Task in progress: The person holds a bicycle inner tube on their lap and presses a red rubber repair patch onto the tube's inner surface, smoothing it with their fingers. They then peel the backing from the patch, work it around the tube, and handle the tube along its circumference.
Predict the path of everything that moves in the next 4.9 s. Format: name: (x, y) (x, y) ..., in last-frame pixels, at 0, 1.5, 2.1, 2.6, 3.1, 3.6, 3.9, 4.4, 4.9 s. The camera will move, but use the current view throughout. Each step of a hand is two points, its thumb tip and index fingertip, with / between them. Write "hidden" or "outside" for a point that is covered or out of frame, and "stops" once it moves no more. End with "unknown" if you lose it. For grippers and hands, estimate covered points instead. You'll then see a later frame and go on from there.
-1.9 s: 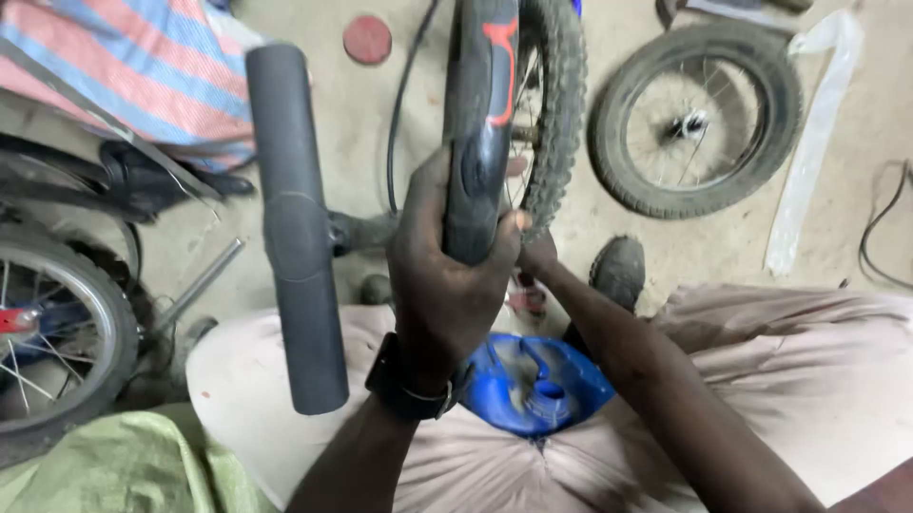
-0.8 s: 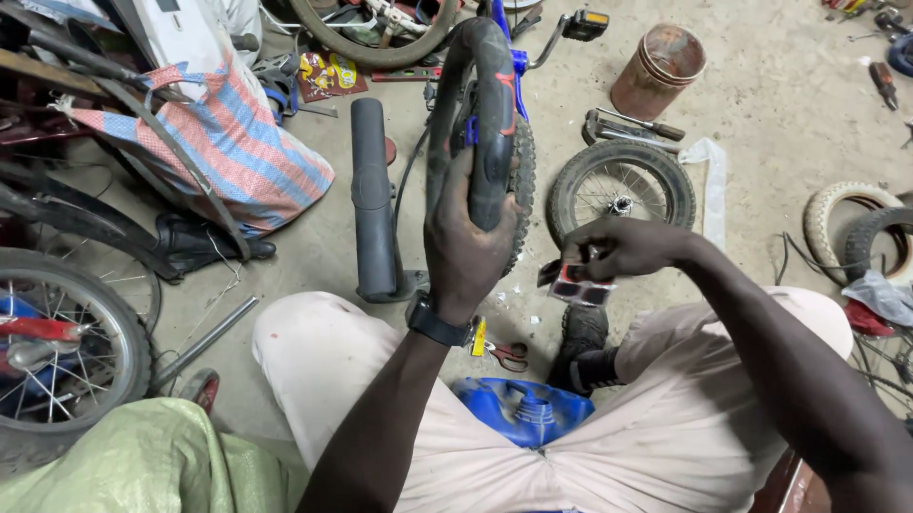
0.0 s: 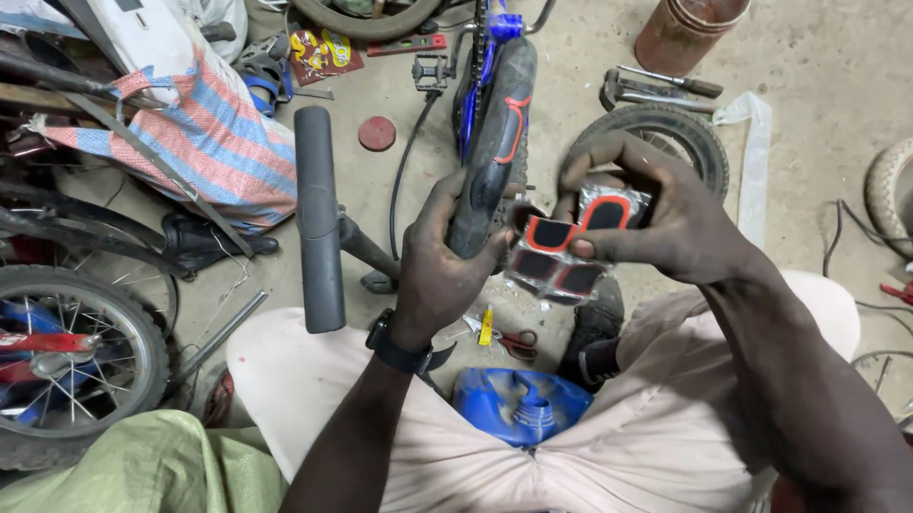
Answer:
black bicycle inner tube: (495, 143) (528, 167) (550, 166) (511, 167) (486, 172) (492, 172) (494, 175) (514, 181) (506, 182)
foil sheet of repair patches: (573, 245) (620, 223) (642, 219) (625, 233) (579, 262) (584, 261) (586, 261) (578, 245) (556, 266)
left hand: (507, 244)/(490, 176) (536, 271)/(529, 193) (538, 274)/(535, 193) (530, 250)/(509, 167) (514, 236)/(492, 179) (519, 245)/(502, 183) (526, 239)/(505, 184) (545, 253)/(523, 190) (533, 247)/(521, 199)
right hand: (579, 258)/(573, 186) (596, 208)/(595, 134) (639, 201)/(639, 119) (619, 220)/(608, 140) (580, 264)/(537, 181) (555, 253)/(505, 198) (582, 251)/(552, 174) (573, 244)/(563, 155) (550, 250)/(548, 166)

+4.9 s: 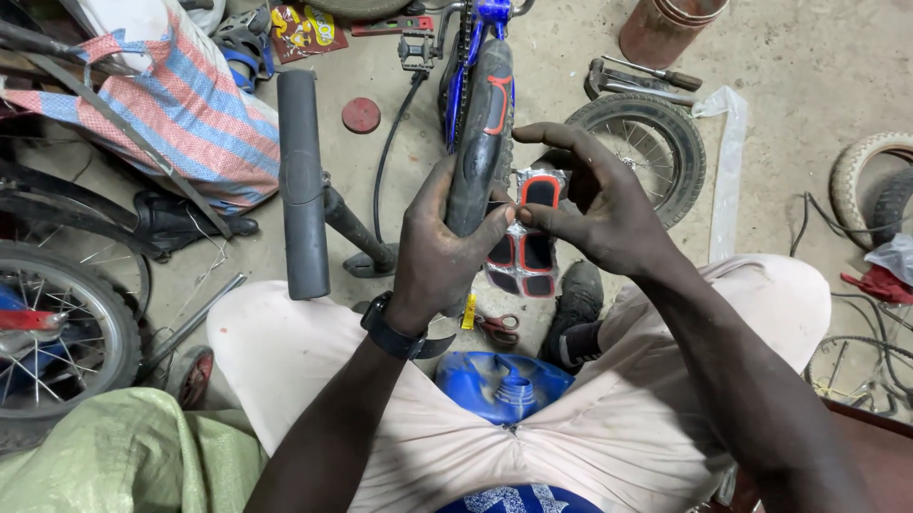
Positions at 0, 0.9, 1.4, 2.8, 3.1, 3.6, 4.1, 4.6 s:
black bicycle inner tube: (479, 150) (489, 152) (481, 163) (436, 160) (434, 162) (462, 161) (456, 159) (446, 163)
foil sheet of repair patches: (528, 235) (560, 241) (564, 231) (508, 219) (511, 218) (525, 218) (517, 202) (518, 194)
left hand: (506, 216)/(494, 167) (512, 218)/(495, 169) (516, 207)/(496, 172) (477, 187)/(450, 161) (472, 183)/(445, 156) (500, 203)/(471, 165) (495, 197)/(470, 165) (492, 188)/(457, 159)
right hand: (523, 220)/(521, 134) (556, 219)/(568, 124) (551, 209)/(568, 120) (505, 217)/(517, 129) (508, 210)/(524, 127) (523, 219)/(526, 130) (509, 202)/(512, 114) (506, 212)/(522, 110)

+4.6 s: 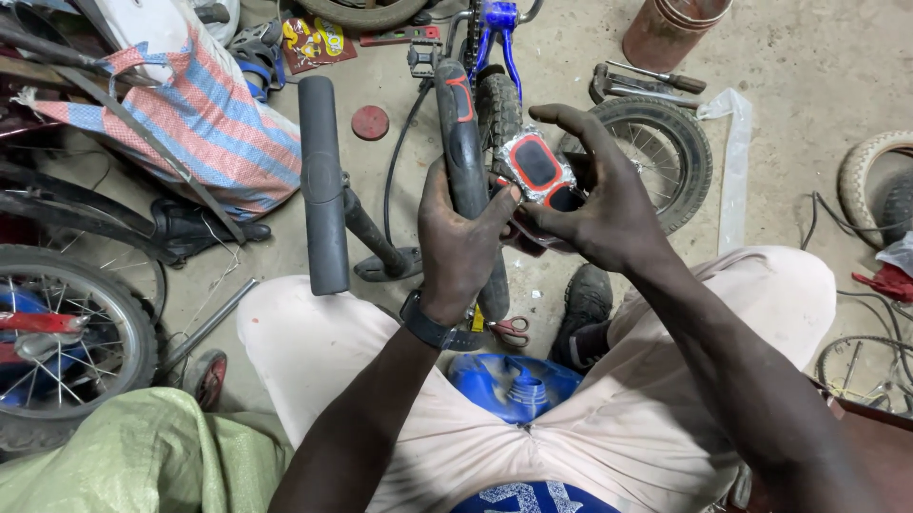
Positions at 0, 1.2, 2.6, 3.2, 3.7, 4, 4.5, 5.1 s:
black bicycle inner tube: (464, 164) (471, 171) (440, 47) (459, 52) (459, 74) (451, 78) (461, 71) (468, 74)
foil sheet of repair patches: (538, 192) (544, 312) (534, 306) stops
single red-edged black patch: hidden (517, 188) (500, 129) (541, 140) (536, 134) (487, 125) (491, 121) (496, 132)
left hand: (510, 188)/(474, 161) (521, 187)/(494, 173) (504, 134)/(465, 91) (521, 155)/(489, 111) (517, 174)/(479, 117) (505, 175)/(484, 118) (504, 175)/(479, 114) (507, 174)/(468, 109)
right hand: (524, 212)/(540, 111) (532, 303)/(509, 272) (517, 163)/(522, 138) (570, 151)/(564, 139) (569, 126)/(557, 120) (519, 115)/(510, 111) (523, 114)/(512, 110) (527, 121)/(519, 120)

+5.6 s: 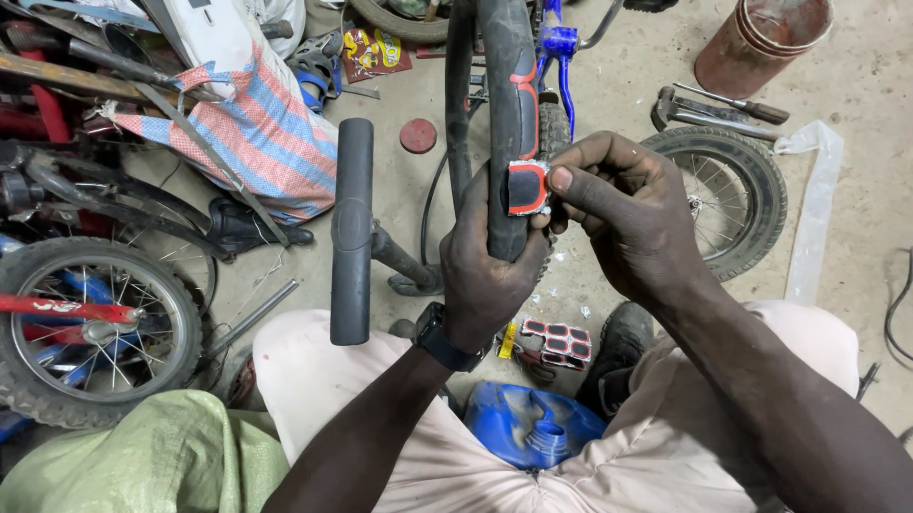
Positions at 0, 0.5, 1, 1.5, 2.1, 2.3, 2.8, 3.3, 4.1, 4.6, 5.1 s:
black bicycle inner tube: (506, 125) (509, 123) (513, 123) (536, 121) (538, 122) (517, 118) (510, 115) (512, 123) (490, 137) (500, 127) (517, 135)
single red-edged black patch: (528, 188) (527, 185) (609, 156) (554, 189) (560, 190) (594, 178) (597, 192) (569, 199) (553, 194) (563, 200) (569, 193)
left hand: (541, 224)/(501, 159) (543, 222)/(503, 157) (553, 219)/(527, 177) (564, 225)/(537, 168) (568, 223)/(541, 168) (561, 220)/(535, 161) (559, 214)/(528, 148) (562, 211)/(522, 149) (545, 197)/(508, 149) (552, 205)/(521, 149) (560, 218)/(536, 166)
right hand: (562, 182)/(555, 176) (564, 178)/(557, 172) (651, 146)/(637, 149) (591, 188)/(581, 176) (597, 187)/(588, 174) (632, 170)/(624, 163) (633, 187)/(624, 177) (601, 201)/(595, 187) (582, 222)/(572, 212) (580, 215)/(570, 206) (574, 217)/(580, 207)

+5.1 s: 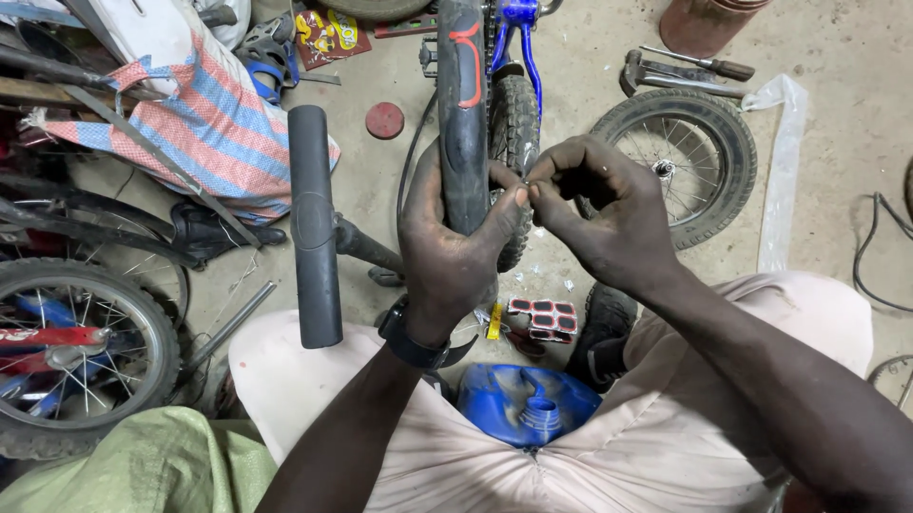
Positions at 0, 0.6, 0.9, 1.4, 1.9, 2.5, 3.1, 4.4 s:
black bicycle inner tube: (464, 117) (464, 120) (459, 120) (465, 122) (468, 111) (442, 76) (447, 84) (499, 119)
single red-edged black patch: (525, 174) (524, 176) (520, 175) (516, 177) (542, 174) (624, 118) (615, 122) (662, 113)
left hand: (517, 200)/(487, 148) (513, 200)/(491, 152) (511, 197)/(485, 147) (512, 198)/(482, 146) (519, 205)/(496, 164) (503, 228)/(475, 168) (506, 229)/(468, 168) (522, 204)/(511, 163)
right hand: (534, 198)/(539, 187) (535, 197)/(538, 185) (527, 211)/(529, 187) (530, 210)/(528, 194) (551, 206)/(555, 190) (644, 139)/(639, 121) (631, 143)/(631, 127) (664, 137)/(663, 136)

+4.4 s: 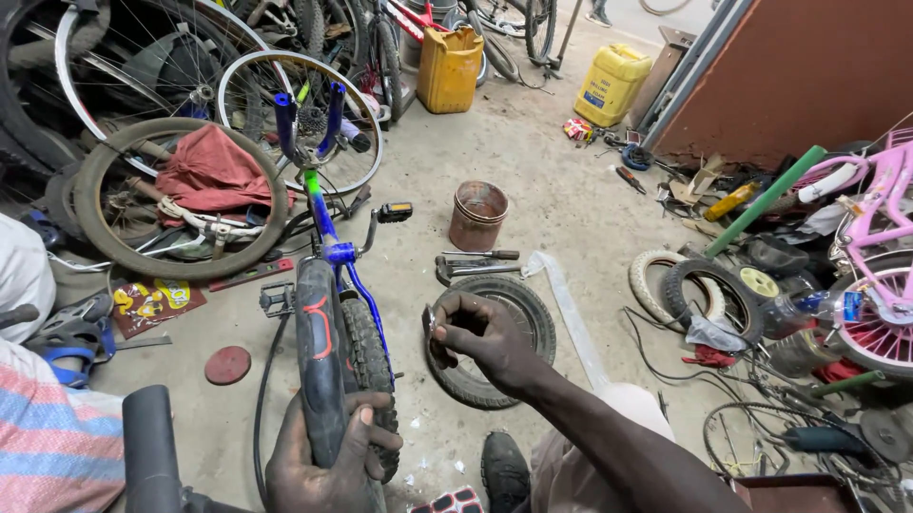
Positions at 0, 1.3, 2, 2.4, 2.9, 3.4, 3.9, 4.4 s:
black bicycle inner tube: (322, 356) (360, 351) (350, 350) (345, 351) (343, 353) stops
single red-edged black patch: (431, 321) (427, 322) (430, 326) (427, 332) (427, 336) (419, 379) (421, 355) (439, 331)
left hand: (359, 414)/(343, 384) (404, 472)/(363, 419) (397, 458)/(351, 412) (396, 458)/(346, 411) (393, 460)/(344, 414) (388, 458)/(340, 413) (393, 452)/(350, 406) (405, 428)/(380, 402)
right hand: (438, 335)/(439, 333) (441, 331)/(438, 323) (447, 338)/(443, 328) (444, 343)/(441, 334) (443, 347)/(437, 337) (438, 392)/(436, 379) (438, 370)/(432, 357) (448, 351)/(449, 342)

